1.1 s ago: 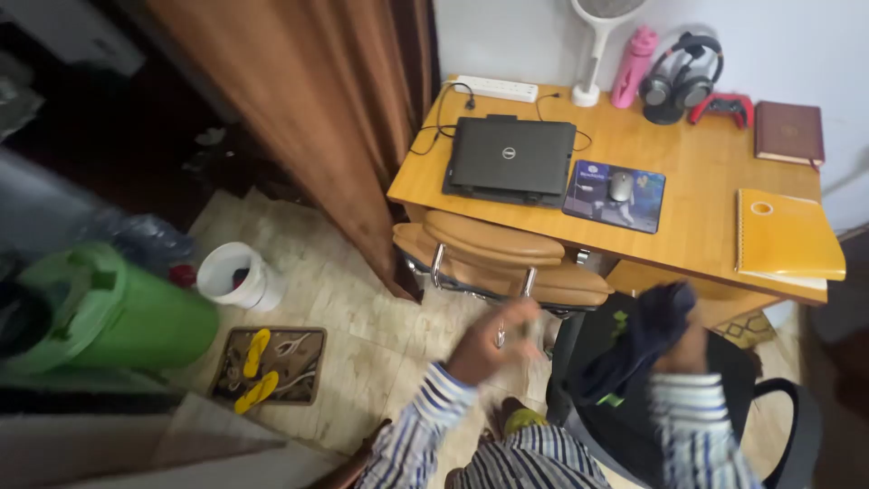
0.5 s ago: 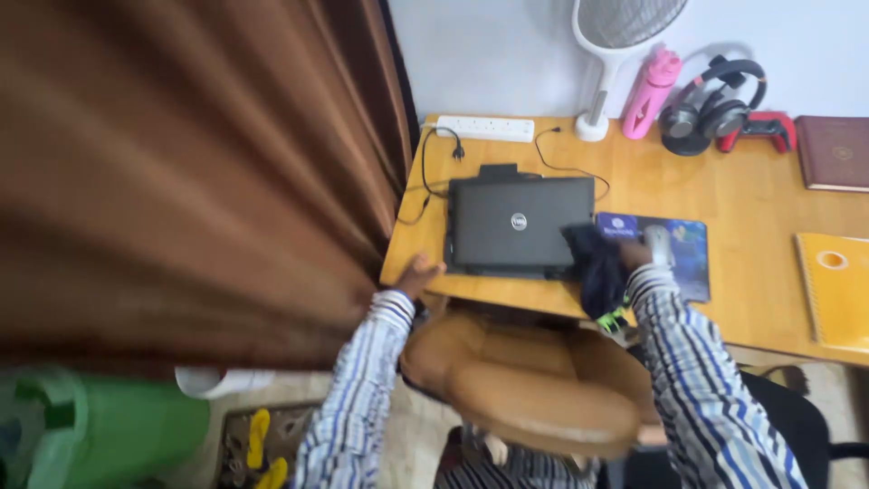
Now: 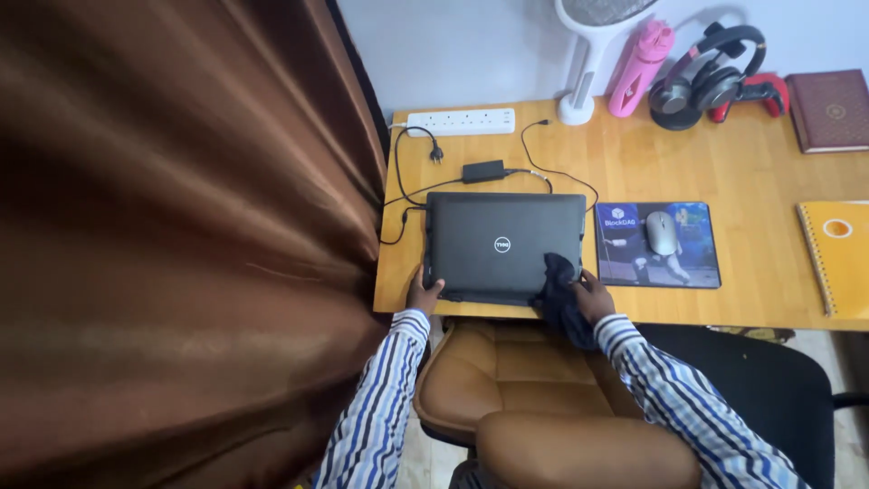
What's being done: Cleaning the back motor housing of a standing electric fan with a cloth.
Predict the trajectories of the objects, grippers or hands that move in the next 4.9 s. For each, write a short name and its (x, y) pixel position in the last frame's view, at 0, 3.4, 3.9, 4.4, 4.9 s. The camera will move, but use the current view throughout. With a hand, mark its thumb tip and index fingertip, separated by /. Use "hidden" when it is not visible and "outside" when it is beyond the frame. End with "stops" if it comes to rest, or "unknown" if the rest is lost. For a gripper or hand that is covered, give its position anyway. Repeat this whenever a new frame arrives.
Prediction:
navy cloth with neon green band: (561, 302) hidden hidden (623, 409) (554, 363)
black Dell laptop with stand: (502, 246) (483, 233) (483, 233) (483, 233) (493, 242)
black charger plug with cord: (436, 153) (427, 128) (431, 128) (428, 129) (437, 125)
left hand: (444, 278)/(422, 261) (425, 110)/(421, 109) (430, 117)/(420, 119) (432, 123)/(422, 120) (484, 289)/(495, 242)

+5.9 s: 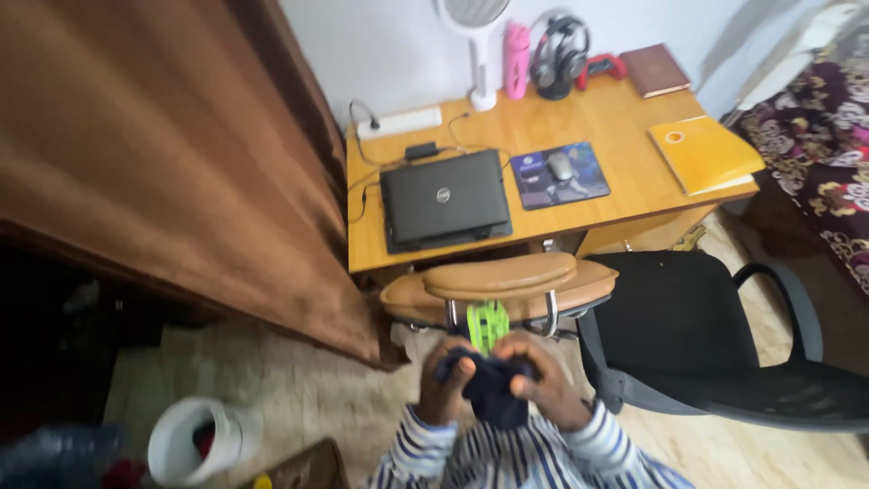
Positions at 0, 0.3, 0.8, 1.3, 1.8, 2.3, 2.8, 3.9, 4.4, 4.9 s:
navy cloth with neon green band: (492, 376) (518, 437) (545, 398) (682, 434) (693, 417) (705, 431) (712, 407) (704, 339) (748, 378) (687, 381)
yellow spiral notebook: (705, 155) (705, 155) (705, 155) (705, 155) (714, 149) (699, 138) (726, 144) stops
left hand: (471, 366)/(474, 357) (492, 393)/(497, 396) (486, 392)/(527, 381) (632, 391)/(644, 402) (649, 397)/(665, 411) (663, 417)/(684, 433) (679, 395)/(689, 408) (636, 273)/(677, 303) (661, 308)/(709, 329) (678, 348)/(669, 345)
right hand: (513, 387)/(503, 361) (549, 406)/(542, 399) (735, 322)/(715, 355) (829, 291)/(819, 287) (757, 167)/(777, 135) (718, 156)/(737, 135) (725, 224)/(729, 226) (815, 250)/(787, 299) (773, 320)/(753, 324) (674, 373)/(651, 346)

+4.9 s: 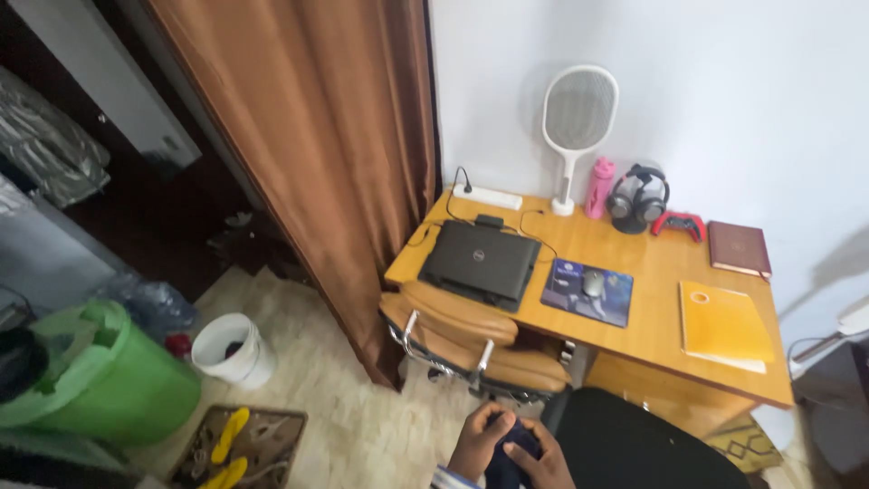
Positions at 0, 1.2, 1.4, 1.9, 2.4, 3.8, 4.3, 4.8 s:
navy cloth with neon green band: (512, 458) (568, 454) (590, 469) (595, 474) (540, 458) (495, 440) (544, 473) outside
left hand: (509, 415)/(511, 417) (571, 433)/(568, 438) (595, 450)/(589, 454) (600, 473)/(602, 467) (542, 440)/(540, 440) (507, 440)/(504, 437) (555, 474)/(552, 476) outside
right hand: (509, 448)/(512, 425) (569, 445)/(574, 454) (594, 461)/(600, 470) (607, 471)/(610, 482) (546, 445)/(553, 450) (515, 437)/(519, 443) (564, 475)/(566, 484) outside

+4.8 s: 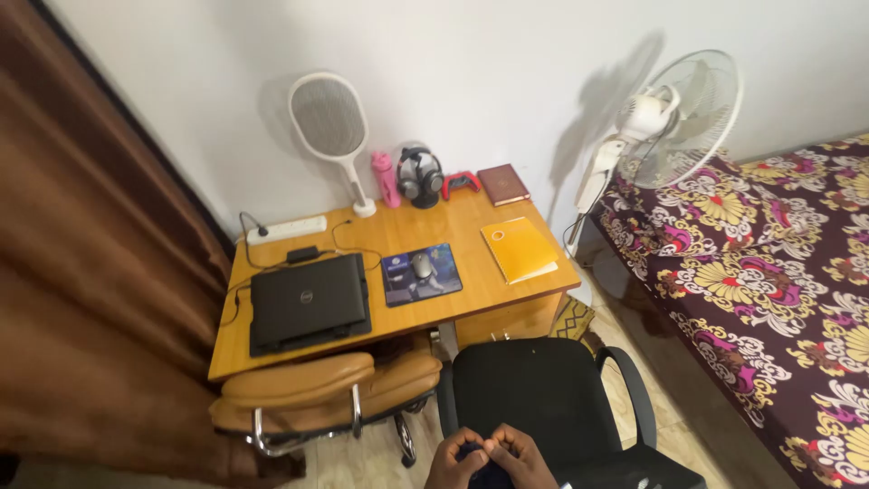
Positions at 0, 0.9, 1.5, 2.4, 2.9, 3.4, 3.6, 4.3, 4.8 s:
navy cloth with neon green band: (486, 466) (357, 380) (216, 353) (227, 327) (332, 291) (348, 304) (343, 302) (262, 306) (260, 318)
left hand: (483, 454)/(482, 452) (290, 327)/(325, 332) (103, 309)/(161, 299) (147, 294)/(203, 305) (270, 266)/(310, 290) (300, 271)/(330, 300) (294, 269)/(323, 296) (202, 302)/(237, 318) (225, 318)/(234, 339)
right hand: (489, 443)/(495, 453) (387, 295)/(390, 313) (344, 254)/(344, 266) (320, 226)/(334, 253) (431, 241)/(426, 272) (468, 261)/(458, 291) (462, 260)/(451, 291) (360, 260)/(364, 277) (351, 302)/(358, 309)

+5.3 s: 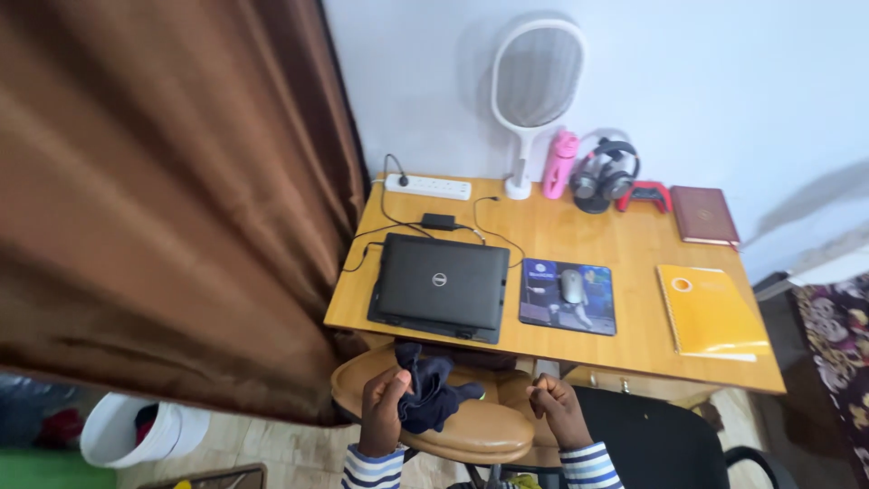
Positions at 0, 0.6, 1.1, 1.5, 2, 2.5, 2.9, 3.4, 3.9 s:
navy cloth with neon green band: (429, 388) (436, 401) (448, 412) outside outside outside outside outside (524, 465)
left hand: (404, 371)/(404, 394) (420, 382)/(416, 405) (430, 392)/(431, 413) outside outside outside outside outside (501, 479)/(510, 447)
right hand: (533, 387)/(543, 403) (554, 422)/(566, 440) outside outside outside outside outside outside/(550, 488) outside/(527, 415)

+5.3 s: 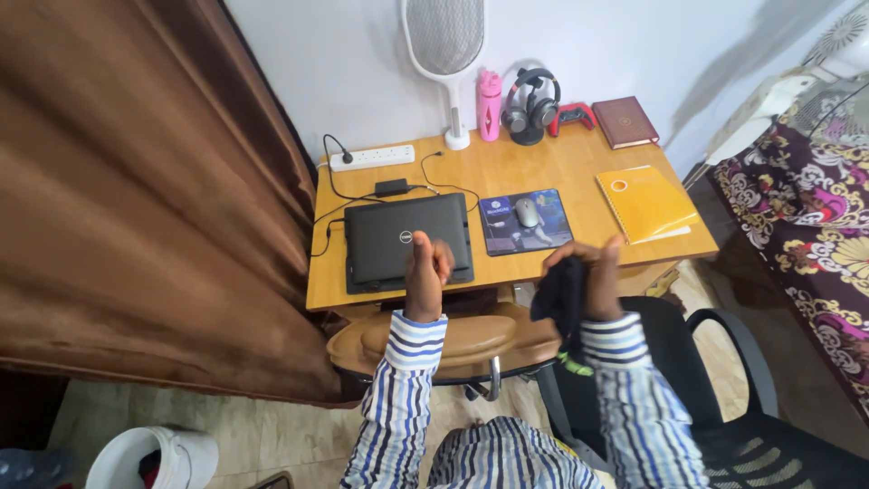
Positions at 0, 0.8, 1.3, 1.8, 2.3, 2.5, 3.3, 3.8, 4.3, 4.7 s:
navy cloth with neon green band: (562, 307) (600, 363) (687, 468) outside outside outside outside outside (778, 473) outside
left hand: (415, 240)/(439, 274) (497, 295)/(511, 320) (682, 468)/(672, 432) outside outside outside outside outside outside/(853, 452) (866, 436)/(839, 428)
right hand: (621, 239)/(555, 265) (667, 284)/(598, 310) (752, 435)/(750, 430) outside outside outside outside unknown

